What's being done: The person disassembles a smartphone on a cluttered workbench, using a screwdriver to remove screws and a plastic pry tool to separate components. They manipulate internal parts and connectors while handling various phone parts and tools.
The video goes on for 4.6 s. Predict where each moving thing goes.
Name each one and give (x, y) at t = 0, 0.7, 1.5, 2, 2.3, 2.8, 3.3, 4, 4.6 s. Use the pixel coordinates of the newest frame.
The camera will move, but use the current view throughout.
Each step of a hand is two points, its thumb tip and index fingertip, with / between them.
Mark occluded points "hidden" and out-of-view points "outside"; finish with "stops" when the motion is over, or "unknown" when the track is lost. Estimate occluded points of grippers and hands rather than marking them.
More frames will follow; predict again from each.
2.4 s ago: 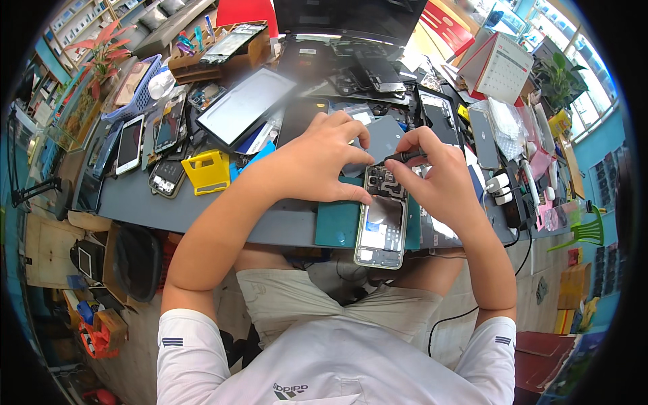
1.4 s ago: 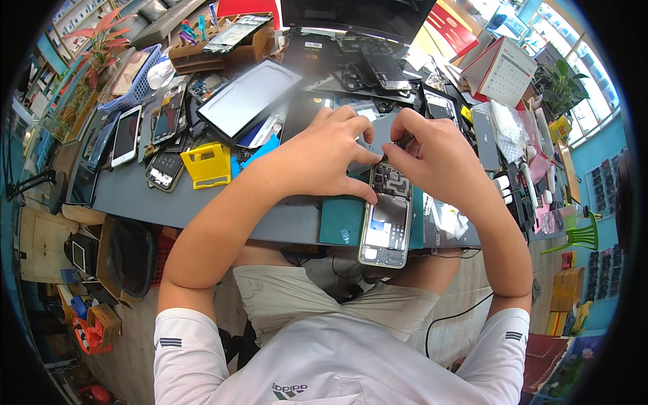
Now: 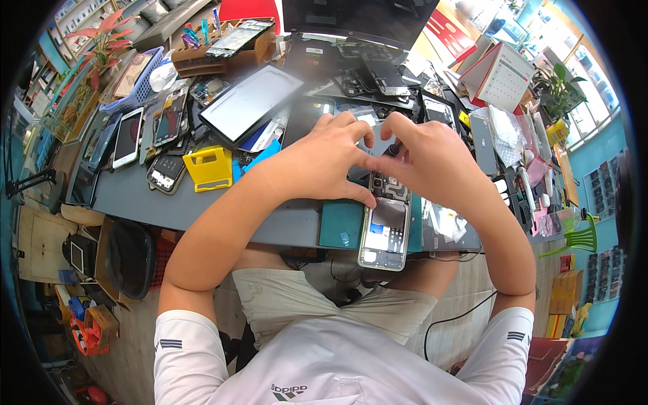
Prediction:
black screwdriver: (399, 152) (399, 150) (393, 155) (394, 155) (400, 152) (409, 154) (422, 163) (419, 165) (403, 161)
left hand: (367, 204)/(369, 169) (366, 205)/(372, 171) (366, 206)/(373, 170) (366, 205)/(370, 171) (366, 205)/(372, 171) (373, 179)/(372, 163) (357, 153)/(357, 145) (371, 201)/(378, 169) (369, 202)/(373, 169)
right hand: (386, 162)/(390, 142) (396, 163)/(396, 140) (385, 166)/(389, 139) (384, 168)/(392, 141) (392, 166)/(398, 143) (399, 164)/(408, 143) (404, 174)/(418, 163) (401, 171)/(418, 163) (397, 178)/(402, 154)

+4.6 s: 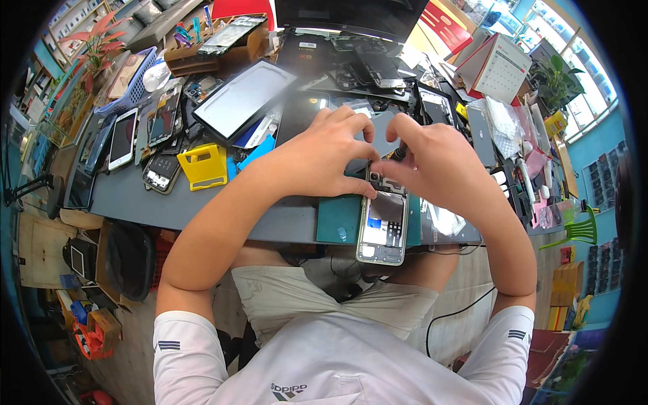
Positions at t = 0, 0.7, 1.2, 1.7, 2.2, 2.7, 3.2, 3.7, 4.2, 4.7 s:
black screwdriver: (400, 154) (401, 157) (405, 160) (407, 162) (424, 166) (420, 180) (414, 177) (414, 175) (412, 173) hidden
left hand: (367, 196)/(369, 162) (376, 179)/(377, 161) (381, 179)/(383, 166) (382, 180)/(378, 167) (380, 177)/(378, 170) (375, 174)/(377, 161) (377, 173)/(377, 157) (380, 177)/(380, 167) (376, 173)/(381, 164) (357, 137)/(356, 131)
right hand: (395, 171)/(399, 147) (397, 167)/(402, 144) (402, 172)/(409, 153) (396, 174)/(409, 156) (412, 179)/(424, 159) (410, 192)/(421, 173) (398, 182)/(414, 173) (396, 183)/(412, 170) (403, 186)/(411, 166) (407, 180)/(413, 164)

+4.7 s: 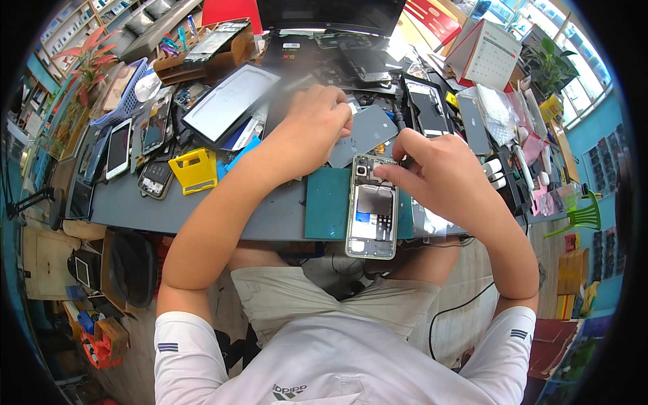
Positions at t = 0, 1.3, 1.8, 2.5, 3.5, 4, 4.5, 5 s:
black screwdriver: hidden (396, 171) (436, 166) (429, 187) (429, 195) stops
black motherboard cover plate: (375, 184) (375, 184) (375, 184) (375, 184) (375, 184) (387, 187) (387, 182) (389, 176)
left hand: (343, 133)/(343, 127) (371, 185)/(375, 173) (375, 187)/(373, 179) (349, 137)/(350, 131) (360, 203)/(381, 174) (359, 191)/(385, 178) (358, 197)/(366, 184) (363, 193)/(365, 187)
right hand: (395, 172)/(400, 156) (389, 181)/(394, 158) (427, 175)/(437, 154) (427, 199)/(437, 192) (452, 196)/(454, 196) (451, 196)/(452, 196) (450, 196)/(452, 197) (443, 203)/(448, 199)

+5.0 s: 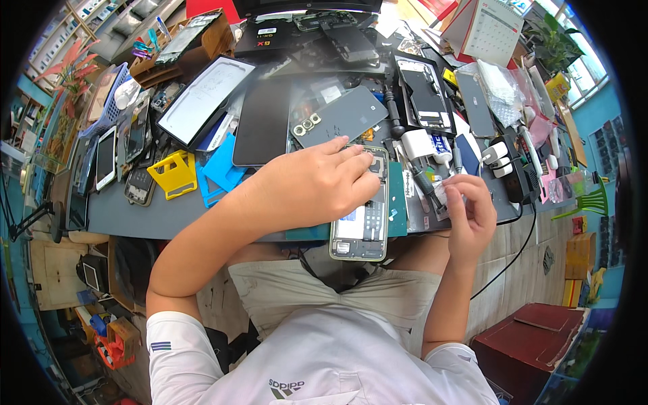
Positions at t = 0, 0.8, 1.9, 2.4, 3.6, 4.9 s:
black motherboard cover plate: (378, 167) (342, 135) hidden hidden hidden hidden
left hand: (350, 187)/(352, 179) (336, 150)/(342, 130) (342, 160)/(343, 148) (349, 181)/(352, 174) (349, 132)/(347, 121) (344, 124)/(341, 113)
right hand: (442, 193)/(447, 189) (382, 236)/(384, 217) (488, 185)/(470, 184) (481, 184)/(464, 187) (389, 189)/(391, 177) (381, 176)/(393, 170)

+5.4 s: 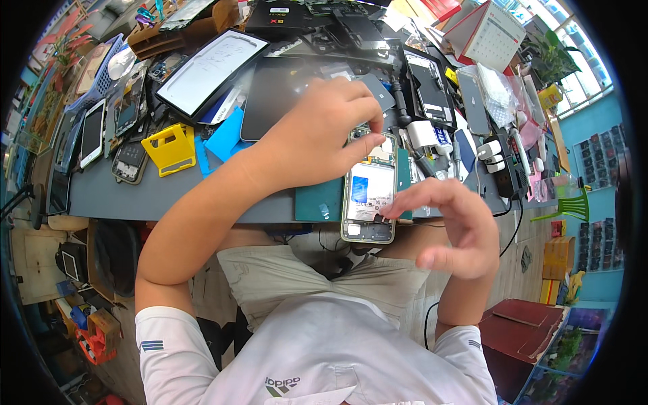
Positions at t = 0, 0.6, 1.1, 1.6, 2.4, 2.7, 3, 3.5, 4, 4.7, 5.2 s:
opened smartphone: (370, 188) (370, 188) (370, 187) (376, 172) (334, 131) (325, 131) (325, 133) (325, 131) (317, 124) stops
left hand: (371, 144)/(369, 132) (361, 132)/(375, 117) (365, 138)/(382, 117) (360, 100)/(372, 92) (352, 162)/(339, 86) (347, 167)/(327, 87) (349, 170)/(328, 92) (349, 171)/(324, 90) (350, 171)/(328, 97) (351, 169)/(331, 102) (351, 170)/(331, 102)
right hand: (407, 262)/(409, 209) (366, 256)/(378, 229) (364, 234)/(356, 225) (369, 224)/(373, 216) (385, 228)/(402, 215) (415, 208)/(433, 197) (426, 198)/(438, 191) (429, 197)/(435, 191) (428, 198)/(432, 197) (421, 192)/(427, 192) (419, 191)/(425, 188)

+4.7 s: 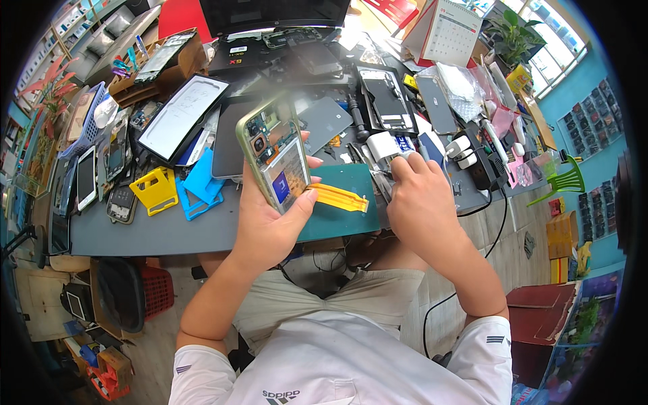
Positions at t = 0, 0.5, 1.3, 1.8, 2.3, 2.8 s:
thin flat pry tool: hidden hidden hidden (389, 176) (422, 183) (387, 202)
left hand: (312, 191)/(283, 133) (312, 191)/(283, 133) (314, 192)/(286, 133) (313, 192)/(286, 133) (313, 191)/(285, 133) (312, 195)/(295, 143)
right hand: (392, 201)/(399, 200) (390, 200)/(397, 197) (403, 188)/(410, 186) (389, 197)/(398, 191) (415, 178)/(421, 176) (409, 196)/(421, 201)

